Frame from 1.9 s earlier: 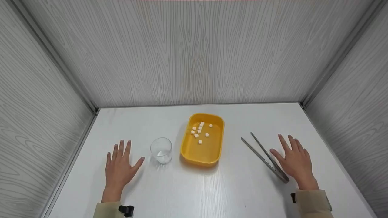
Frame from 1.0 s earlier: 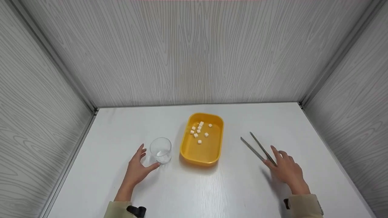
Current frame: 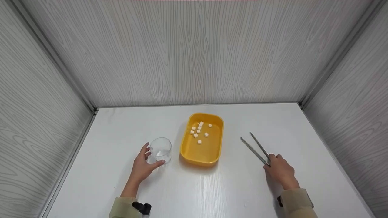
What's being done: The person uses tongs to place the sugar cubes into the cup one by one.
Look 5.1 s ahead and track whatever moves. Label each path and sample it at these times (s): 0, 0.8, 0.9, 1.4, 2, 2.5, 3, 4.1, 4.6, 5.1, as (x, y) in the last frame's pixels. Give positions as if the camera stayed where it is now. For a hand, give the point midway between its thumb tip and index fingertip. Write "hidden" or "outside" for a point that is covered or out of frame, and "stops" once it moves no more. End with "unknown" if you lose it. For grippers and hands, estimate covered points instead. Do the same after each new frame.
metal tongs: (264, 157) (264, 158) (264, 158) (265, 157) (266, 158) (268, 154) (265, 150) (236, 146) (229, 148) (224, 149)
left hand: (155, 149) (159, 148) (159, 148) (160, 147) (160, 146) (161, 147) (162, 149) stops
right hand: (265, 159) (266, 162) (267, 162) (268, 160) (268, 158) (268, 156) (263, 151) (237, 151) (228, 151) (224, 152)

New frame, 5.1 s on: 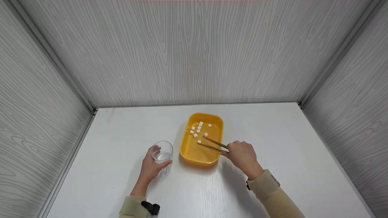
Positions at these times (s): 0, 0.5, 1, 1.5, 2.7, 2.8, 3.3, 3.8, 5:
metal tongs: (224, 149) (221, 148) (220, 148) (220, 148) (211, 151) (208, 151) (195, 153) (202, 150) (224, 145)
white sugar cube: (199, 142) (199, 142) (199, 142) (199, 141) (184, 140) (181, 141) (167, 145) hidden hidden
right hand: (223, 152) (221, 151) (220, 150) (221, 149) (213, 154) (210, 154) (198, 156) (203, 154) (224, 148)

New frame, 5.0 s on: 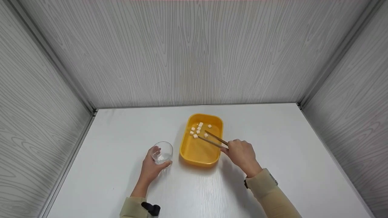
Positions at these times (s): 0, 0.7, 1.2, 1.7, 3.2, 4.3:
metal tongs: (224, 145) (222, 145) (220, 144) (217, 143) (218, 143) (213, 145)
white sugar cube: (206, 135) (206, 135) (206, 135) (206, 135) (204, 136) (189, 133)
right hand: (223, 148) (221, 148) (221, 147) (219, 146) (220, 145) (215, 150)

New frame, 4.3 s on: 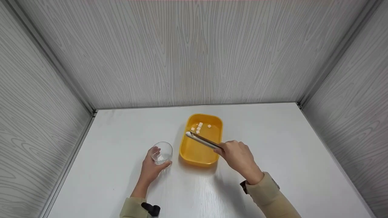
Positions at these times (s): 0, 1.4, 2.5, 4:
metal tongs: (213, 145) (196, 152) (216, 144) (214, 145)
right hand: (215, 150) (198, 155) (215, 145) (214, 147)

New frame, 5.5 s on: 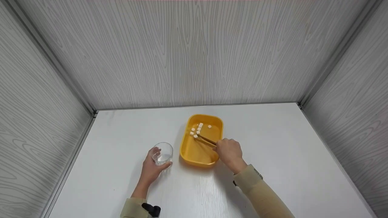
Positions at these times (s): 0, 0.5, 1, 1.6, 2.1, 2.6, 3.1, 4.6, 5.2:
metal tongs: (213, 145) (215, 144) (217, 145) (212, 145) (203, 149) (193, 155) (201, 150) (215, 143) (214, 142)
white sugar cube: (195, 136) (196, 135) (197, 134) (189, 133) (177, 137) (165, 147) hidden hidden hidden
right hand: (214, 146) (216, 145) (218, 147) (214, 147) (206, 153) (196, 158) (203, 153) (215, 145) (213, 143)

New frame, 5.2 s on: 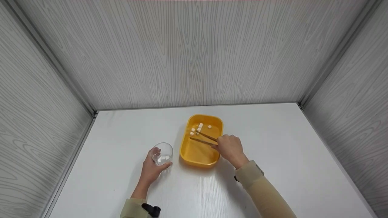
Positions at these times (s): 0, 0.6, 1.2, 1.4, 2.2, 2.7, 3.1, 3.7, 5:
metal tongs: (214, 142) (211, 141) (210, 141) (210, 141) (215, 142) (216, 144) (211, 145) (196, 154) (218, 144)
white sugar cube: (192, 133) (192, 133) (192, 133) (192, 133) (195, 132) (194, 132) (187, 133) (168, 145) hidden
right hand: (213, 143) (211, 142) (210, 141) (210, 142) (215, 143) (216, 146) (213, 149) (200, 158) (218, 147)

